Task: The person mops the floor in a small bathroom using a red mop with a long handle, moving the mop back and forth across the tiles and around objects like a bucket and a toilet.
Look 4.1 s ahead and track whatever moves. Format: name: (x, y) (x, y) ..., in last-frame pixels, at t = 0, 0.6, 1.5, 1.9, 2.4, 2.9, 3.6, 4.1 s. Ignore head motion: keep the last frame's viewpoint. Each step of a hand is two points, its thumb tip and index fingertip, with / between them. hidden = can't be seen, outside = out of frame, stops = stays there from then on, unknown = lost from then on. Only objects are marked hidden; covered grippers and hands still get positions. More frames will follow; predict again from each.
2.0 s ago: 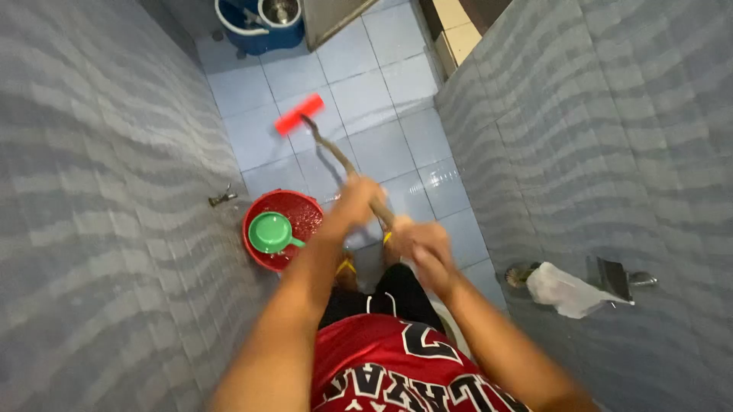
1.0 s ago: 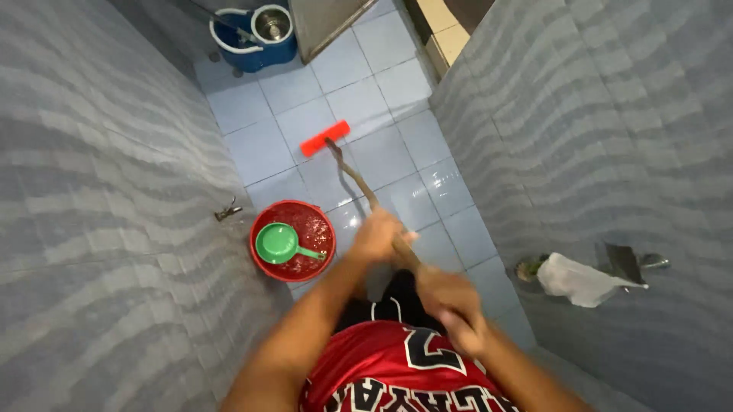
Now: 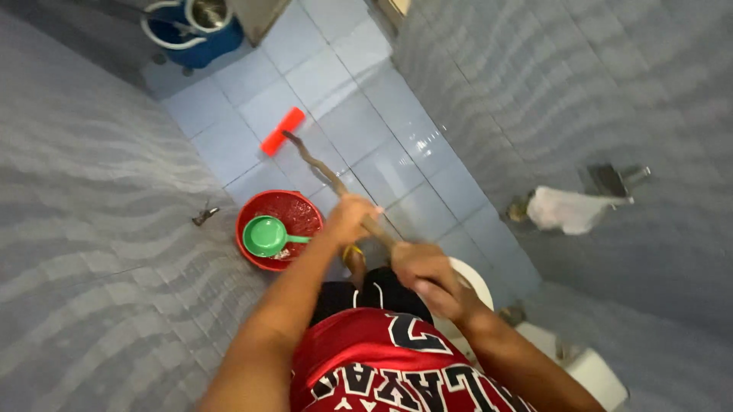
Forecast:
red mop with long wooden handle: (337, 183) (371, 217) (377, 215) (371, 207) (388, 238) (375, 219) (392, 244) (345, 199)
left hand: (380, 220)/(374, 220) (412, 251)/(404, 255) (413, 253)/(403, 254) (403, 244)/(398, 239) (423, 286)/(416, 284) (405, 264)/(404, 255) (426, 288)/(429, 287) (380, 236)/(370, 236)
right hand: (420, 294)/(424, 289) (480, 329)/(475, 328) (475, 343)/(473, 341) (453, 324)/(449, 325) (507, 398)/(489, 391) (472, 343)/(465, 345) (531, 395)/(515, 392) (413, 319)/(413, 318)

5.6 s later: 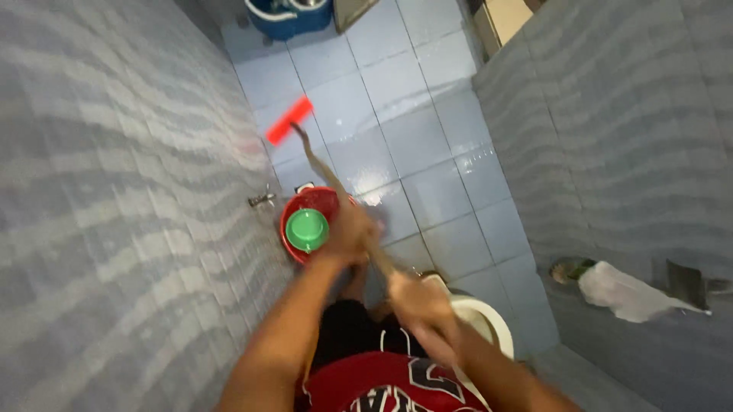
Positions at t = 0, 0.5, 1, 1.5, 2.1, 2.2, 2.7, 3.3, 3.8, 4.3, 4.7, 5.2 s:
red mop with long wooden handle: (334, 183) (310, 154) (330, 182) (343, 197) (356, 197) (358, 198) (380, 201) (394, 178) (418, 146) (436, 144) (433, 143) (438, 138)
left hand: (378, 228)/(365, 232) (349, 197)/(340, 197) (368, 219)/(359, 223) (388, 238)/(379, 240) (399, 243)/(388, 245) (403, 248)/(389, 250) (442, 244)/(429, 245) (462, 193)/(450, 202) (476, 150)/(476, 149) (492, 130)/(491, 130) (496, 118)/(491, 122) (498, 122)/(500, 106)
right hand: (419, 326)/(426, 324) (370, 266)/(375, 268) (409, 301)/(415, 305) (441, 345)/(447, 343) (433, 346)/(451, 345) (450, 351)/(456, 353) (545, 340)/(541, 342) (617, 248)/(594, 261) (675, 121)/(648, 144) (723, 59)/(689, 90) (727, 33)/(687, 70) outside/(688, 61)

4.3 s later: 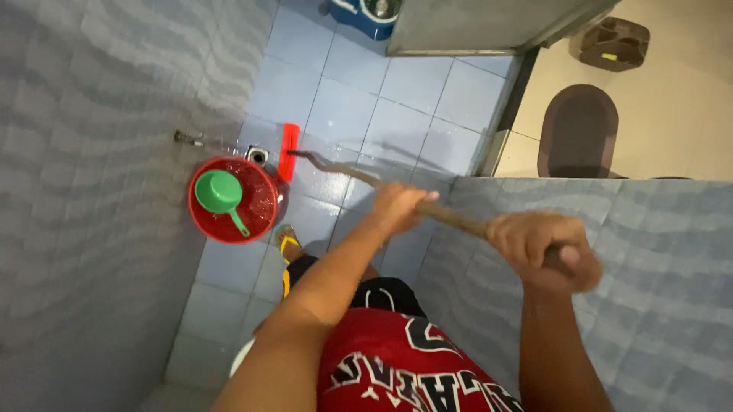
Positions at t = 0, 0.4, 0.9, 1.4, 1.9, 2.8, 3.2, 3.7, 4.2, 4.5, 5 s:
red mop with long wooden handle: (369, 180) (369, 178) (374, 177) (375, 177) (372, 167) (351, 117) (337, 139) (359, 118) (360, 97) (383, 103) (393, 97)
left hand: (428, 204)/(427, 203) (437, 196)/(432, 197) (435, 200)/(445, 189) (430, 213)/(443, 195) (421, 206)/(436, 196) (405, 164)/(406, 168) (393, 181)/(393, 183) (416, 163)/(429, 160) (415, 134)/(418, 138) (438, 134)/(441, 137) (452, 124)/(447, 130)
right hand: (572, 256)/(547, 265) (591, 240)/(558, 250) (612, 229)/(562, 244) (578, 247)/(557, 260) (550, 232)/(535, 252) (497, 216)/(489, 227) (495, 218)/(484, 232) (547, 193)/(524, 209) (541, 144)/(515, 161) (603, 124)/(571, 151) (637, 101)/(598, 136)

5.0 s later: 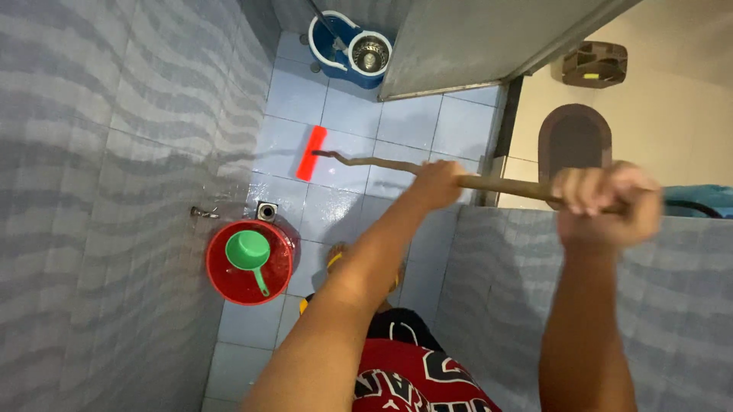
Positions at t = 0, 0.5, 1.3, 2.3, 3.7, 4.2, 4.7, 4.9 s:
red mop with long wooden handle: (402, 166) (411, 210) (471, 291) (497, 270) (516, 268) (514, 265) (515, 272) (510, 299)
left hand: (457, 180)/(453, 185) (467, 243)/(471, 241) (491, 345)/(483, 342) (476, 300)/(483, 298) (490, 302)/(498, 303) (492, 304)/(492, 299) (487, 307)/(494, 305) (482, 327)/(490, 327)
right hand: (626, 178)/(595, 207) (642, 292)/(614, 312) outside outside outside outside outside outside

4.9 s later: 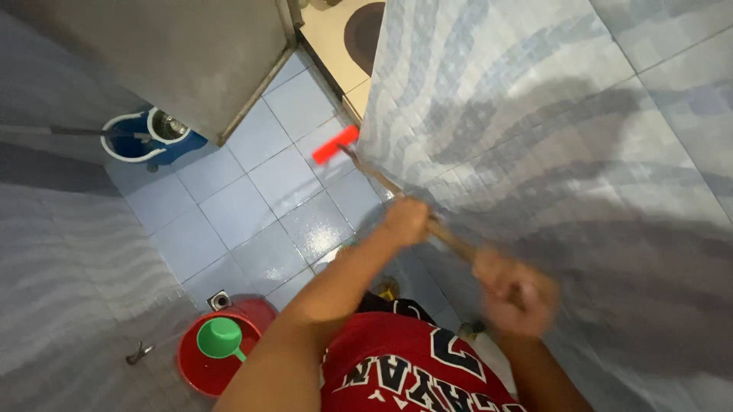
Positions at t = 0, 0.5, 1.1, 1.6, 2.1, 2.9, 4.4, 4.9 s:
red mop with long wooden handle: (392, 188) (390, 183) (397, 195) (395, 195) (396, 199) (375, 164) (378, 171) (372, 170)
left hand: (423, 225)/(429, 219) (420, 221)/(425, 215) (429, 231)/(425, 227) (430, 232)/(429, 228) (426, 237)/(425, 227) (407, 196)/(408, 191) (408, 203)/(406, 200) (400, 204)/(399, 199)
right hand: (527, 287)/(500, 296) (516, 281)/(495, 290) (527, 295)/(500, 304) (534, 303)/(506, 310) (524, 301)/(499, 309) (485, 234)/(463, 248) (479, 253)/(458, 266) (461, 252)/(451, 266)

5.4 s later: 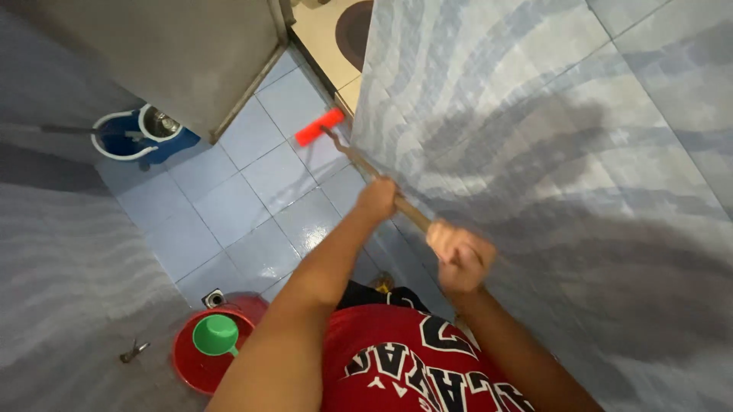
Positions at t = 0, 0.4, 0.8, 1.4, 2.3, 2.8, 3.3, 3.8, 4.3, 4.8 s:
red mop with long wooden handle: (370, 169) (380, 183) (386, 195) (381, 189) (387, 196) (373, 185) (371, 174) (361, 164) stops
left hand: (403, 206)/(401, 201) (412, 216)/(404, 212) (412, 231)/(405, 225) (414, 225)/(410, 219) (418, 229)/(412, 221) (406, 220)/(396, 217) (404, 207)/(398, 203) (393, 202)/(391, 196) stops
right hand: (467, 253)/(453, 265) (487, 270)/(466, 279) (497, 285)/(479, 296) (488, 276)/(468, 285) (509, 269)/(487, 282) (466, 273)/(452, 286) (469, 258)/(459, 273) (451, 247)/(441, 261) stops

